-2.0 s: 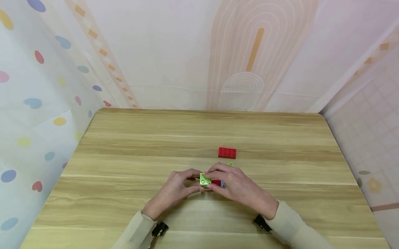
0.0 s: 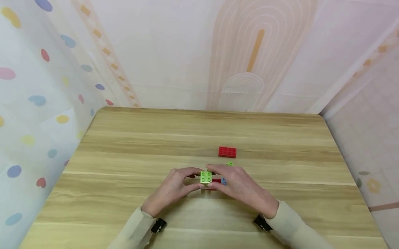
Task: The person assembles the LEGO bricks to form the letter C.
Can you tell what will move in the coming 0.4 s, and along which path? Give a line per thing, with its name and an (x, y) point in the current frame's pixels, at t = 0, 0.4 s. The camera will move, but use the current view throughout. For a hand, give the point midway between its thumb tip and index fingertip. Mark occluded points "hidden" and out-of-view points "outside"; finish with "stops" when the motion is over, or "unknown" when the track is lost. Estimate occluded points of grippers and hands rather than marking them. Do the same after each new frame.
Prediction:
right hand: (198, 177) (212, 160)

